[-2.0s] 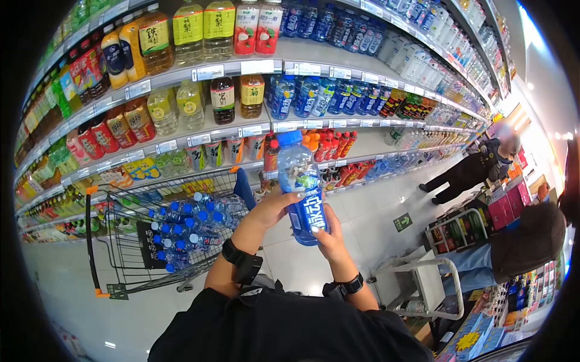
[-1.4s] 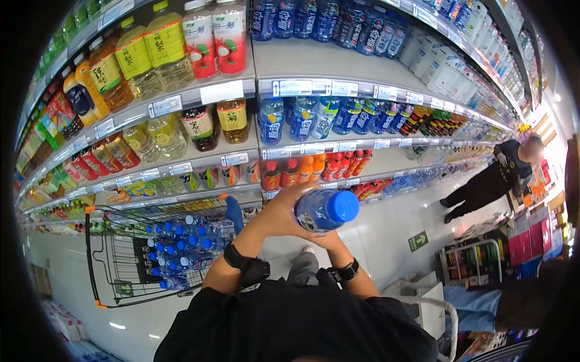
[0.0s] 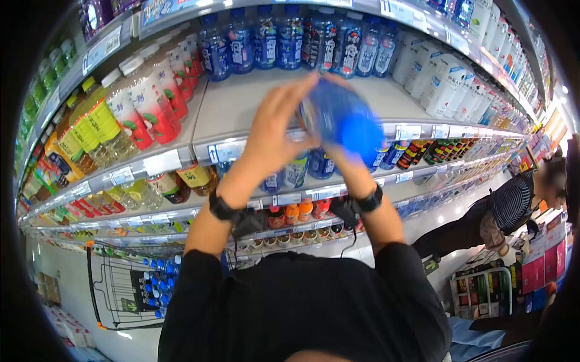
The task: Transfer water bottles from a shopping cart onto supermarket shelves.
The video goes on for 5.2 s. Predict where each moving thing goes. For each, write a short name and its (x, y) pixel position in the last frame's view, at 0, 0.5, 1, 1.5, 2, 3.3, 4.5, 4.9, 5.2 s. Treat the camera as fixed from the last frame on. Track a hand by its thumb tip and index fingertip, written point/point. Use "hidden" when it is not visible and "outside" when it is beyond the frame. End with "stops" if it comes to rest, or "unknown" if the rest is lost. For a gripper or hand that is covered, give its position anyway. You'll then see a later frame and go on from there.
blue-capped drink bottle with blue and green label: (337, 118) (270, 49) (270, 46) (256, 53) stops
dark-label drink bottle with pale blue cap: hidden hidden hidden hidden hidden (172, 298) (145, 298) (142, 348) outside
left hand: (321, 134)/(318, 80) (276, 52)/(264, 51) (275, 51)/(254, 43) (259, 115)/(259, 99) (273, 318)/(268, 314) (169, 302)/(170, 299) (159, 307)/(152, 288) (165, 354)/(157, 336) outside
right hand: (304, 113)/(327, 82) (261, 71)/(285, 61) (268, 63)/(282, 60) (304, 77)/(303, 50) (282, 291)/(275, 283) (174, 302)/(173, 294) (135, 307)/(136, 296) outside/(131, 354) outside

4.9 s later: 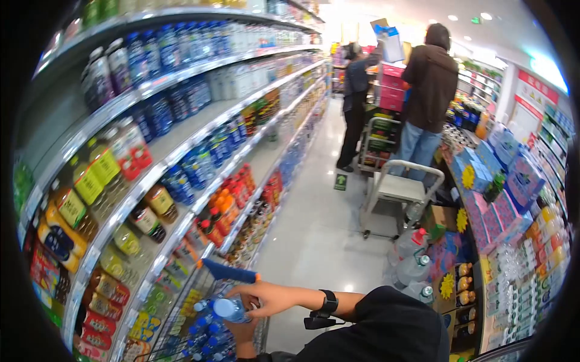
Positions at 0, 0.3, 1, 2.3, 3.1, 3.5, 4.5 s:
dark-label drink bottle with pale blue cap: (235, 309) (323, 276) (369, 243) (404, 241) (347, 171) (294, 144) (245, 113)
left hand: (258, 311)/(234, 299) (337, 300)/(318, 275) (367, 287)/(366, 265) (388, 276)/(395, 265) (340, 192)/(345, 189) (298, 161)/(286, 154) (238, 125)/(228, 114)
right hand: (250, 315)/(228, 293) (336, 294)/(324, 261) (384, 243)/(357, 231) (428, 235)/(386, 220) (353, 165)/(337, 161) (294, 136)/(291, 133) (242, 119)/(235, 109)

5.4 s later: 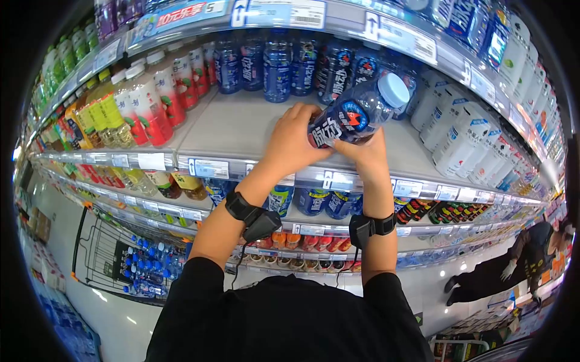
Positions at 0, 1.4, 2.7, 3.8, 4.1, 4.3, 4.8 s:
dark-label drink bottle with pale blue cap: (355, 114) (347, 86) (338, 78) (343, 83) stops
left hand: (329, 149)/(319, 114) (341, 129)/(324, 109) (336, 108)/(331, 92) outside (193, 345)/(191, 340) (202, 352)/(208, 354) (123, 291)/(127, 292)
right hand: (332, 142)/(350, 107) (343, 109)/(369, 95) (362, 106)/(365, 91) outside (163, 317)/(153, 306) (160, 308)/(157, 297) (149, 297)/(154, 294)

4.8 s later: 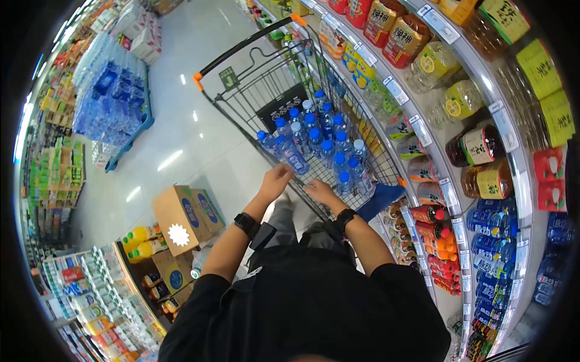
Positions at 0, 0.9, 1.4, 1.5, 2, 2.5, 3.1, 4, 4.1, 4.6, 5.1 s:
blue-capped drink bottle with blue and pink label: (292, 156) (285, 144) (301, 156) (300, 154) (274, 218) (278, 278) (200, 197) (152, 188) (143, 187) (176, 217) (309, 332)
left hand: (290, 171)/(291, 172) (282, 152)/(286, 151) (289, 151)/(303, 140) (281, 160)/(298, 142) (230, 226)/(279, 219) (228, 272)/(256, 256) (156, 174)/(209, 152) (155, 165)/(113, 145) (149, 165)/(111, 146) (165, 191)/(132, 172) (259, 312)/(264, 335)
right hand: (304, 187)/(309, 184) (274, 149)/(294, 143) (292, 159)/(307, 150) (288, 155)/(305, 143) (268, 233)/(325, 231) (220, 265)/(280, 279) (135, 218)/(189, 188) (102, 204)/(165, 159) (89, 195)/(156, 160) (127, 230)/(194, 209) (316, 347)/(330, 338)

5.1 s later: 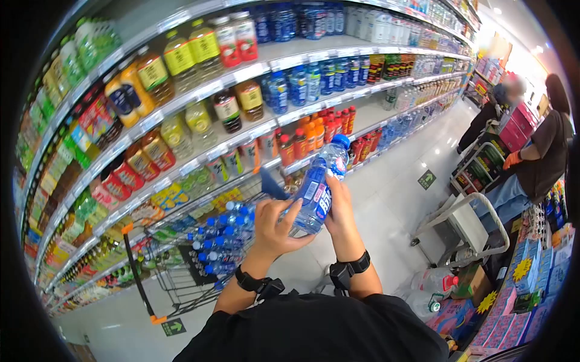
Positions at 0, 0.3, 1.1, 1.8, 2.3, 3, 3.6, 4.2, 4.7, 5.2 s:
blue-capped drink bottle with blue and pink label: (319, 186) (406, 136) (340, 62) (337, 31) (316, 22) (300, 26) (256, 27) (247, 31) (249, 31) (253, 29)
left hand: (310, 227)/(301, 202) (387, 175)/(390, 147) (336, 90)/(339, 80) (321, 44)/(318, 29) (316, 39)/(306, 30) (304, 42)/(294, 34) (263, 41)/(253, 38) (263, 47)/(251, 43) (269, 48)/(254, 45) (326, 134)/(324, 132)
right hand: (326, 175)/(320, 170) (406, 135)/(399, 130) (347, 62)/(337, 62) (322, 39)/(331, 23) (314, 27)/(315, 20) (302, 32)/(299, 25) (258, 35)/(264, 27) (248, 36)/(255, 30) (257, 36)/(258, 36) (329, 90)/(326, 94)

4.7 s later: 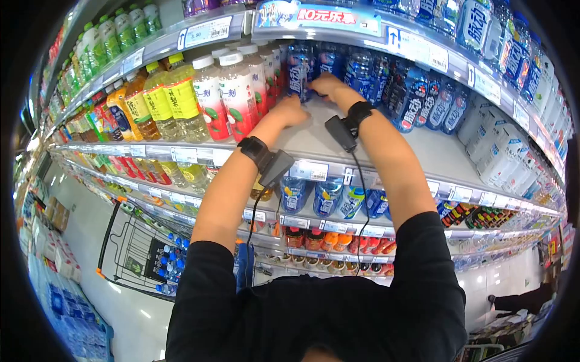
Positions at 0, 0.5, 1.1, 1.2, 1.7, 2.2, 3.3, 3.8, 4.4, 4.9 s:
dark-label drink bottle with pale blue cap: hidden hidden hidden hidden (156, 277) (165, 271) (131, 295) (116, 355) outside outside
left hand: (308, 117)/(293, 100) (316, 273)/(319, 267) (269, 329)/(272, 332) (263, 330)/(266, 332) (181, 296)/(184, 294) (171, 273)/(173, 273) (132, 304)/(145, 289) (121, 352)/(136, 350) outside outside
right hand: (305, 86)/(313, 84) (334, 249)/(328, 249) (291, 320)/(288, 320) (280, 327)/(276, 327) (194, 298)/(195, 297) (168, 271)/(167, 262) (132, 304)/(130, 293) outside/(141, 361) outside outside

